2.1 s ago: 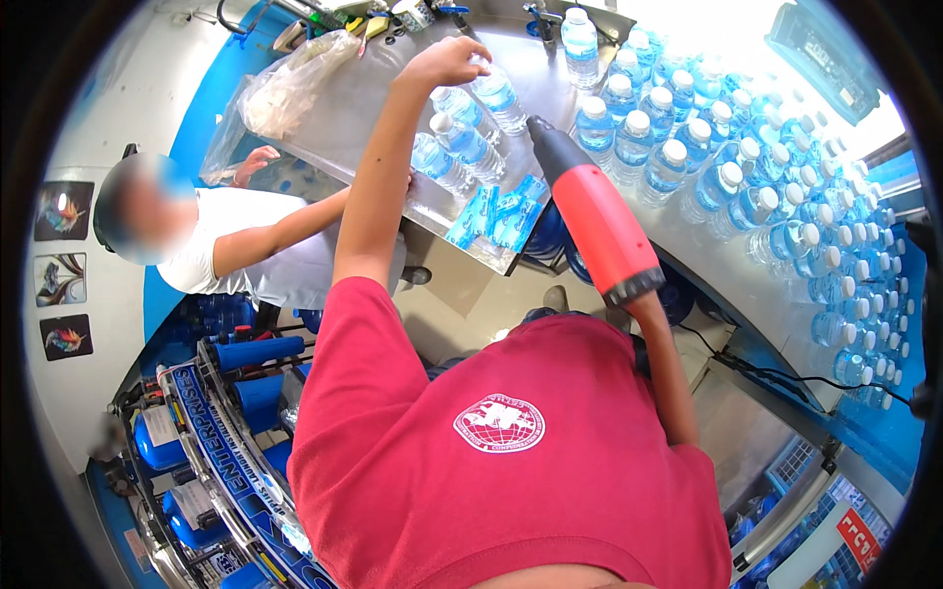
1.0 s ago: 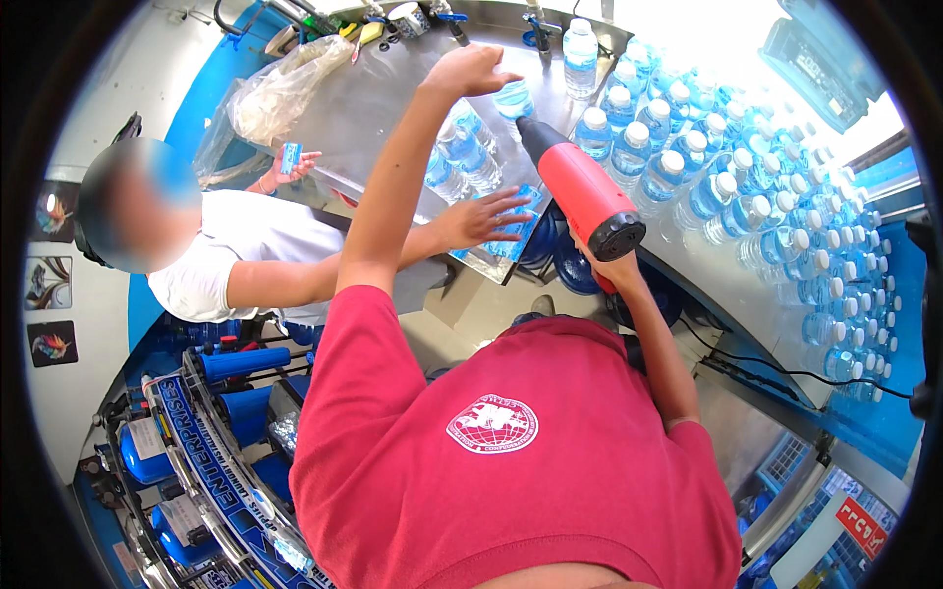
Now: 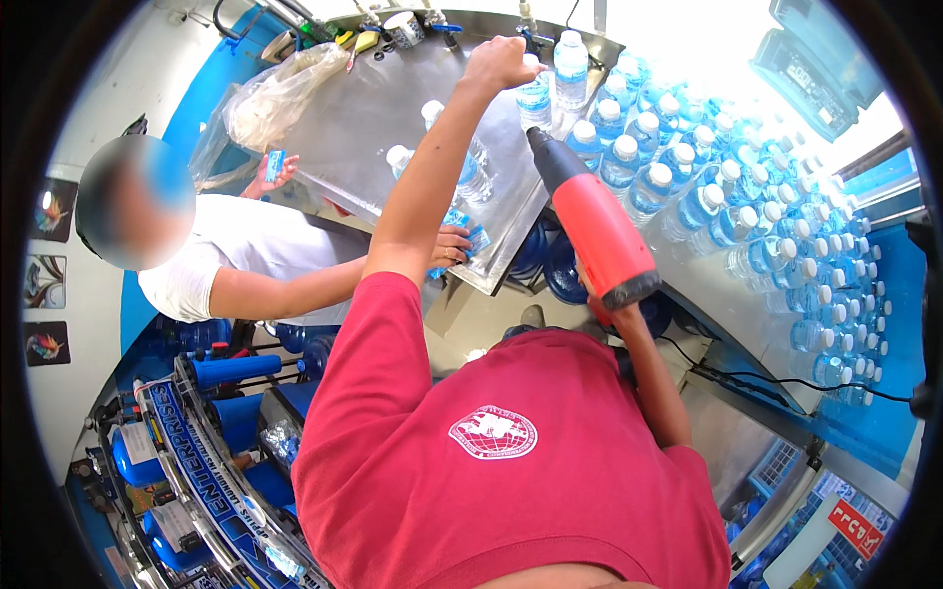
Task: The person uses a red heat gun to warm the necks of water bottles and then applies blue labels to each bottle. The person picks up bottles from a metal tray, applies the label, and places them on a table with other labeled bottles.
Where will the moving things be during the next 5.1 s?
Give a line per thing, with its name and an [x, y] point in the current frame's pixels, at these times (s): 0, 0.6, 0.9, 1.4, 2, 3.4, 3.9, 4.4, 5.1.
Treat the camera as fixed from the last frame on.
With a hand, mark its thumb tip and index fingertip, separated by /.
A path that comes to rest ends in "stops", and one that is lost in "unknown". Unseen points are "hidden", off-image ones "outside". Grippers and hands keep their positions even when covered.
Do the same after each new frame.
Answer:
red heat gun: [597, 224] [632, 277] [612, 270] [600, 252] [587, 239] [587, 240] [615, 266] [568, 203] [566, 210]
water bottle with blue label: [470, 149] [463, 134] [476, 133] [510, 142] [510, 141] [512, 130] [509, 94] [512, 91] [505, 82]
left hand: [544, 68]/[516, 53] [449, 121]/[435, 95] [473, 106]/[453, 94] [518, 116]/[497, 90] [510, 118]/[507, 96] [509, 98]/[483, 83] [507, 65]/[484, 53] [516, 63]/[490, 54] [519, 45]/[489, 40]
right hand: [580, 266]/[581, 254] [624, 321]/[625, 302] [614, 311]/[615, 289] [596, 302]/[594, 276] [580, 292]/[579, 265] [572, 282]/[574, 267] [595, 317]/[601, 290] [559, 255]/[572, 218] [559, 256]/[566, 230]

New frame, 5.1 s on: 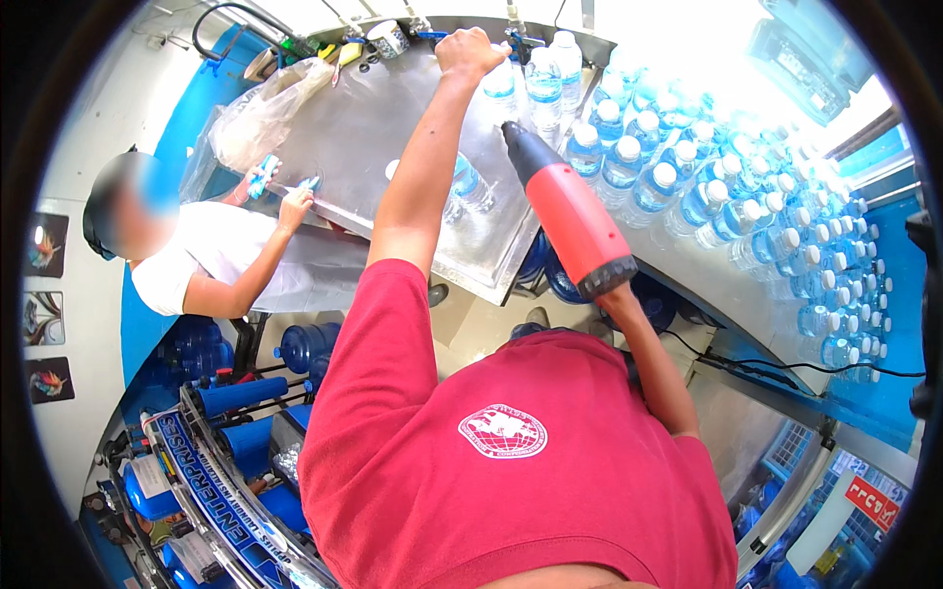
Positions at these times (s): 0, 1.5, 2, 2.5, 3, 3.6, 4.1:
red heat gun: [570, 214] [569, 255] [575, 249] [571, 254] [582, 257] [576, 252] [626, 256]
water bottle with blue label: [470, 183] [471, 177] [473, 174] [479, 166] [478, 165] [472, 164] [498, 139]
left hand: [510, 48]/[479, 45] [468, 151]/[443, 137] [459, 147]/[447, 134] [486, 133]/[444, 140] [476, 166]/[467, 138] [471, 134]/[436, 129] [492, 114]/[478, 96]
right hand: [566, 261]/[572, 234] [582, 306]/[577, 282] [584, 303]/[579, 281] [576, 310]/[573, 282] [576, 308]/[573, 279] [569, 301]/[566, 273] [615, 302]/[614, 294]

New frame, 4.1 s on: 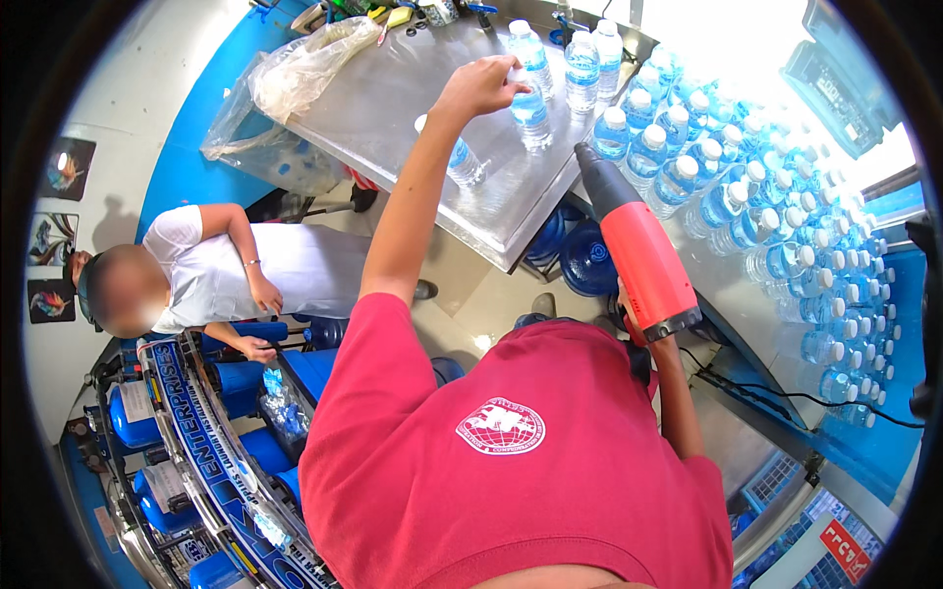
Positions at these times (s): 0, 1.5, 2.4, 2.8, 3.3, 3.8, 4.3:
red heat gun: [639, 247] [629, 250] [613, 227] [617, 229] [595, 218] [610, 219] [585, 222]
water bottle with blue label: [529, 110] [551, 86] stops
water bottle with blue label: [457, 156] [458, 149] [527, 133] [528, 132] [511, 125] [512, 125] [505, 116]
left hand: [527, 87]/[516, 68] [452, 120]/[442, 103] [537, 107]/[515, 87] [528, 111]/[525, 94] [520, 93]/[490, 89] [516, 102]/[494, 89] [519, 94]/[481, 84]
right hand: [622, 291]/[622, 283] [635, 297]/[633, 284] [607, 277]/[605, 260] [609, 283]/[607, 267] [591, 271]/[590, 250] [595, 261]/[596, 256] [584, 252]/[587, 242]

